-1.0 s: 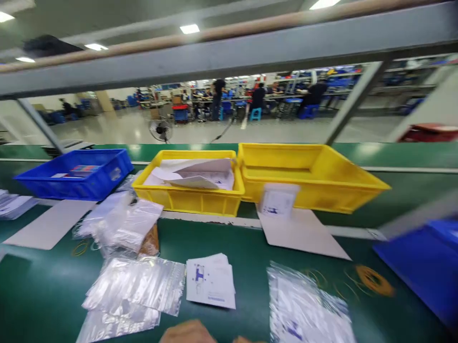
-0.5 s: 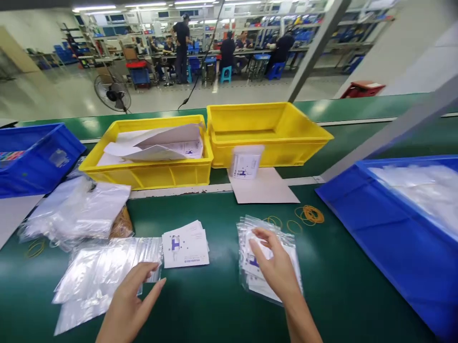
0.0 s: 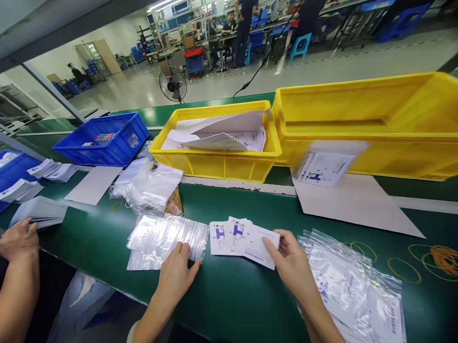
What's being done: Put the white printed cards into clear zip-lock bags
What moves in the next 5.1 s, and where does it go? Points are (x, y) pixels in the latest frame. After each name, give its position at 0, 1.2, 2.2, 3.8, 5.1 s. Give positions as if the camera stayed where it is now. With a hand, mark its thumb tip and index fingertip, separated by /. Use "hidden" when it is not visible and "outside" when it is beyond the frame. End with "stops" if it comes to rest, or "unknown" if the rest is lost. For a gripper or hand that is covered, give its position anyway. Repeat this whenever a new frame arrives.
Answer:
white printed card: (261, 246) (218, 294) (224, 297) (223, 295) hidden
clear zip-lock bag: hidden (179, 243) (181, 228) (223, 267) (218, 274)
left hand: (194, 259)/(191, 256) (193, 261)/(195, 260) (181, 237)/(184, 242) (213, 280)/(215, 295) (223, 291)/(223, 310)
right hand: (264, 237)/(267, 237) (222, 286)/(216, 288) (227, 290)/(221, 290) (228, 289)/(231, 311) unknown

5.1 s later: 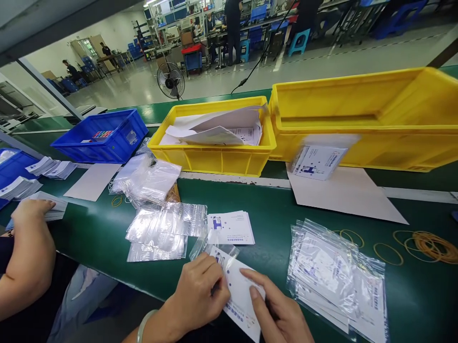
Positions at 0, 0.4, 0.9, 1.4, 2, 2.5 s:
white printed card: hidden (213, 276) (235, 296) (269, 316) (329, 280) (321, 287)
clear zip-lock bag: (215, 259) (213, 268) (234, 292) (271, 306) (332, 271) (321, 277)
stack of bagged cards: (336, 279) (336, 279) (336, 279) (336, 279) (332, 271) (321, 275)
left hand: (219, 274)/(219, 291) (209, 266)/(203, 287) (221, 287)/(217, 265) (240, 281)/(237, 262) (336, 280)/(313, 248) (325, 282)/(308, 254)

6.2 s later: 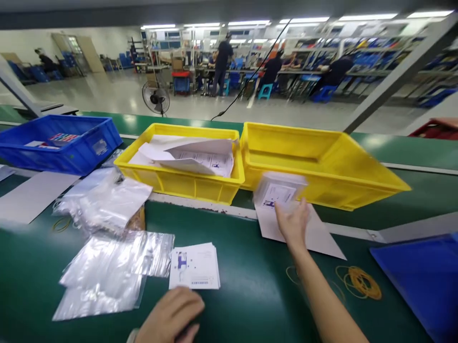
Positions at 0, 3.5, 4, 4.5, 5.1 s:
white printed card: (194, 267) hidden outside outside outside
clear zip-lock bag: hidden (160, 310) outside outside outside
left hand: (188, 316)/(201, 302) (164, 319)/outside (154, 325)/outside outside outside

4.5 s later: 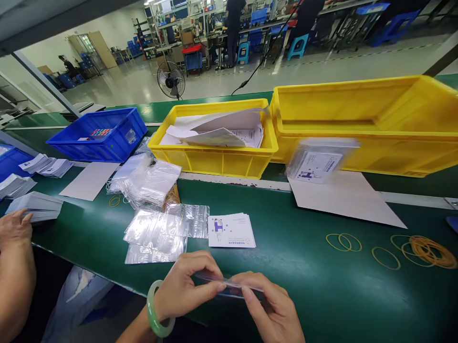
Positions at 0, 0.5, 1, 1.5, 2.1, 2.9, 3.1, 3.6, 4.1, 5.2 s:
white printed card: (229, 290) (238, 307) (307, 278) stops
clear zip-lock bag: (228, 287) (238, 304) (313, 274) stops
white printed card: (231, 231) (231, 231) (231, 231) (242, 239) (266, 255) (238, 281) (215, 281) (216, 287) (218, 291) (246, 284)
clear zip-lock bag: hidden hidden hidden (188, 221) (188, 221) (188, 219) (182, 226) (222, 262) (225, 265) (196, 266)
left hand: (223, 282)/(222, 286) (236, 296)/(236, 309) (240, 255)/(238, 215) (251, 263)/(253, 221) (199, 233)/(201, 235) (187, 236)/(190, 239) (187, 245)/(190, 245) (214, 284)/(209, 294) (218, 292)/(208, 301) (185, 264)/(187, 277)
right hand: (243, 287)/(231, 291) (241, 298)/(239, 318) (342, 287)/(345, 275) (269, 250)/(263, 243) (286, 254)/(284, 244) (253, 273)/(243, 277) (228, 274)/(220, 276) (218, 280)/(214, 289) (222, 282)/(222, 299) (259, 279)/(253, 280)

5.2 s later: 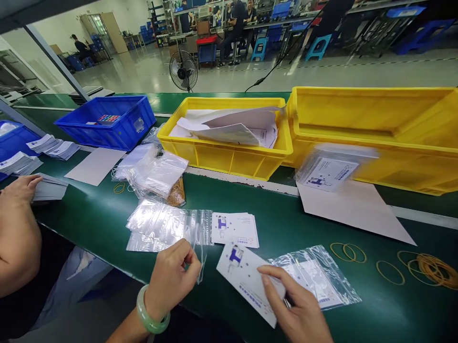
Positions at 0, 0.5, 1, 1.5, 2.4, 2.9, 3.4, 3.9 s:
white printed card: (250, 281) (240, 296) (208, 270) (236, 291) (297, 327) (301, 276) stops
clear zip-lock bag: (200, 259) (222, 258) (208, 264) (236, 287) (292, 320) (304, 273) stops
left hand: (188, 256)/(190, 269) (216, 268)/(221, 282) (208, 258)/(205, 279) (223, 280)/(218, 287) (244, 269)/(241, 241) (241, 258)/(245, 252) (239, 251)/(243, 246) (233, 241)/(235, 229)
right hand: (263, 278)/(255, 278) (248, 288)/(233, 271) (217, 317)/(233, 261) (251, 286)/(235, 294) (339, 300)/(326, 316) (332, 266)/(325, 252) (319, 266)/(316, 254) (309, 267)/(315, 249)

